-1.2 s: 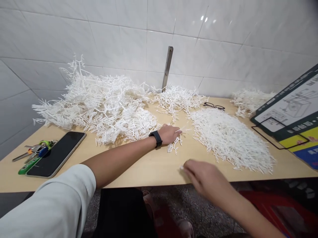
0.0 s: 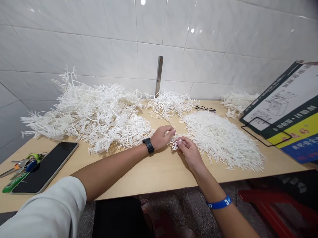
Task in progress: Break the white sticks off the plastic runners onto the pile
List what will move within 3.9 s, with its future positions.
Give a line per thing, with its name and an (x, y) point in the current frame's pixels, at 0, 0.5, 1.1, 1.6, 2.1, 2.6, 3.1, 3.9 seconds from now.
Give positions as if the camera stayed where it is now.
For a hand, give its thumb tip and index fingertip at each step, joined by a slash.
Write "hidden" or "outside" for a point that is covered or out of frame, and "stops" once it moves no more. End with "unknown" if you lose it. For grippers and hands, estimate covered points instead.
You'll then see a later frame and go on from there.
white branched plastic runner: (175, 142) (176, 144) (176, 141) (176, 150) (179, 153) (179, 155) (178, 154) (178, 159)
left hand: (175, 131)/(174, 136) (179, 149)/(179, 142) (178, 147)/(172, 140) (176, 143)/(170, 139) (179, 149)/(180, 152) (180, 154)/(176, 156) (180, 155)/(175, 156) (180, 161)/(175, 160)
right hand: (177, 141)/(178, 142) (179, 143)/(179, 144) (178, 146)/(176, 146) (182, 152)/(181, 155) (185, 150)/(183, 153) (177, 152)/(183, 161) (205, 143)/(202, 141) (186, 155)/(196, 166)

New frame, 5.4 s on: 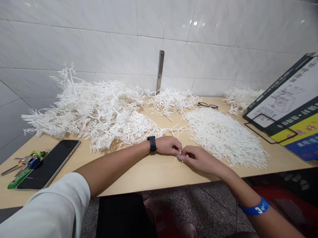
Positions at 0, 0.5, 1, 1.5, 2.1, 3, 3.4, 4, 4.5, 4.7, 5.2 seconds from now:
white branched plastic runner: (180, 156) (180, 158) (181, 159) (183, 157) (181, 157) (179, 153) (180, 153) (177, 141) (184, 143) (182, 142) (178, 147)
left hand: (182, 159)/(179, 157) (183, 160)/(178, 159) (182, 163)/(179, 160) (182, 160)/(177, 158) (182, 160)/(179, 159) (181, 157)/(178, 156) (183, 155)/(179, 154) (180, 128)/(183, 132) (182, 144)/(184, 139) (181, 140)/(184, 137) (184, 136)/(183, 130)
right hand: (180, 157)/(184, 163) (184, 162)/(192, 171) (180, 158)/(182, 165) (196, 151)/(203, 160) (180, 160)/(185, 167) (181, 158)/(185, 164) (201, 154)/(201, 160) (186, 142)/(187, 149) (192, 140)/(190, 140) (187, 142)/(186, 137) (182, 145)/(181, 148)

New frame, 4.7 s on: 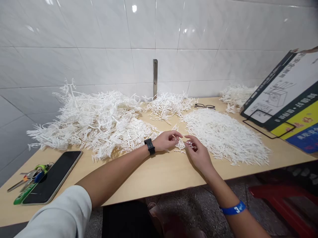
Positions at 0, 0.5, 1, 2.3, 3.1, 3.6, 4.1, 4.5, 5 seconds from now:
white branched plastic runner: (181, 144) (178, 150) (180, 143) (177, 141) (172, 136) (173, 136) (174, 138) stops
small white plastic stick: hidden hidden hidden (201, 167) (201, 167) (205, 152) (210, 137) hidden hidden
left hand: (180, 143)/(182, 139) (182, 139)/(181, 133) (183, 141)/(178, 143) (181, 142)/(175, 144) (176, 137)/(173, 140) (176, 134)/(172, 137) (178, 137)/(175, 140) (176, 136)/(172, 138) (180, 138)/(176, 141)
right hand: (186, 143)/(185, 139) (182, 148)/(181, 151) (183, 144)/(182, 148) (201, 141)/(197, 139) (195, 150)/(202, 157) (202, 166)/(196, 161) (199, 132)/(198, 133) (179, 143)/(187, 152) (183, 136)/(183, 140)

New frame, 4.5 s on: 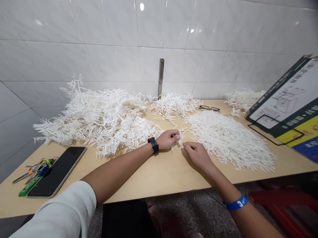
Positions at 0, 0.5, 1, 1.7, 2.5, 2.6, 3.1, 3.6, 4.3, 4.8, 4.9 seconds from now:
white branched plastic runner: (178, 139) (179, 140) (176, 137) (175, 135) (179, 133) (179, 133) (178, 135) (181, 139) (184, 131) (182, 130) (182, 130)
left hand: (180, 137)/(176, 140) (184, 140)/(180, 142) (182, 135)/(176, 138) (181, 134)/(176, 137) (186, 149)/(182, 149) (186, 149)/(184, 149) (188, 149)/(185, 150) (180, 134)/(182, 132) (184, 139)/(183, 125) (172, 131)/(172, 122) (173, 133)/(173, 124)
right hand: (183, 145)/(191, 154) (188, 138)/(188, 142) (201, 144)/(200, 149) (183, 154)/(191, 165) (188, 150)/(185, 150) (189, 150)/(186, 151) (190, 152)/(188, 151) (186, 150)/(185, 147) (187, 135)/(185, 128) (195, 114)/(191, 115) (194, 115)/(190, 115)

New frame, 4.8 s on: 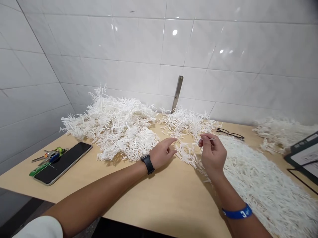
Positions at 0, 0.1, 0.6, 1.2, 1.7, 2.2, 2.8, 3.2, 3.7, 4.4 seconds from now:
white branched plastic runner: (188, 152) (187, 152) (186, 159) (181, 163) (179, 167) (180, 169) (177, 171) (180, 162) (178, 168) (177, 167)
left hand: (176, 150)/(178, 140) (177, 153)/(180, 142) (181, 166)/(178, 143) (174, 154)/(171, 153) (174, 156)/(171, 151) (176, 155)/(174, 155) (177, 159)/(175, 161) (176, 153)/(174, 156) (175, 153)/(176, 155) (177, 158)/(175, 159)
right hand: (205, 138)/(201, 138) (204, 139)/(199, 138) (202, 138)/(198, 137) (191, 152)/(183, 151) (182, 150)/(181, 156) (176, 153)/(176, 160) (176, 155)/(181, 163) (192, 144)/(192, 151) (178, 150)/(179, 154) (180, 155)/(185, 162)

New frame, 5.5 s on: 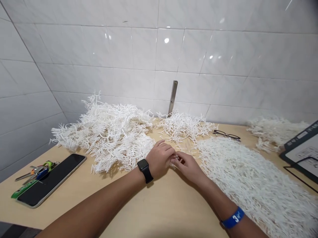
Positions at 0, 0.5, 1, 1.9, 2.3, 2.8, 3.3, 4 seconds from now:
white branched plastic runner: (173, 161) (172, 165) (169, 159) (172, 163) (169, 167) (166, 162) (171, 162) (171, 172)
left hand: (173, 155)/(174, 159) (173, 158)/(171, 159) (172, 150)/(168, 152) (174, 152)/(172, 156) (176, 155)/(171, 158) (168, 147)/(164, 150) (175, 152)/(172, 153) (175, 154)/(172, 157)
right hand: (171, 159)/(172, 163) (171, 159)/(180, 168) (181, 152)/(186, 161) (177, 153)/(176, 154) (172, 156)/(176, 167) (193, 143)/(196, 154) (172, 160)/(179, 165) (177, 155)/(185, 166)

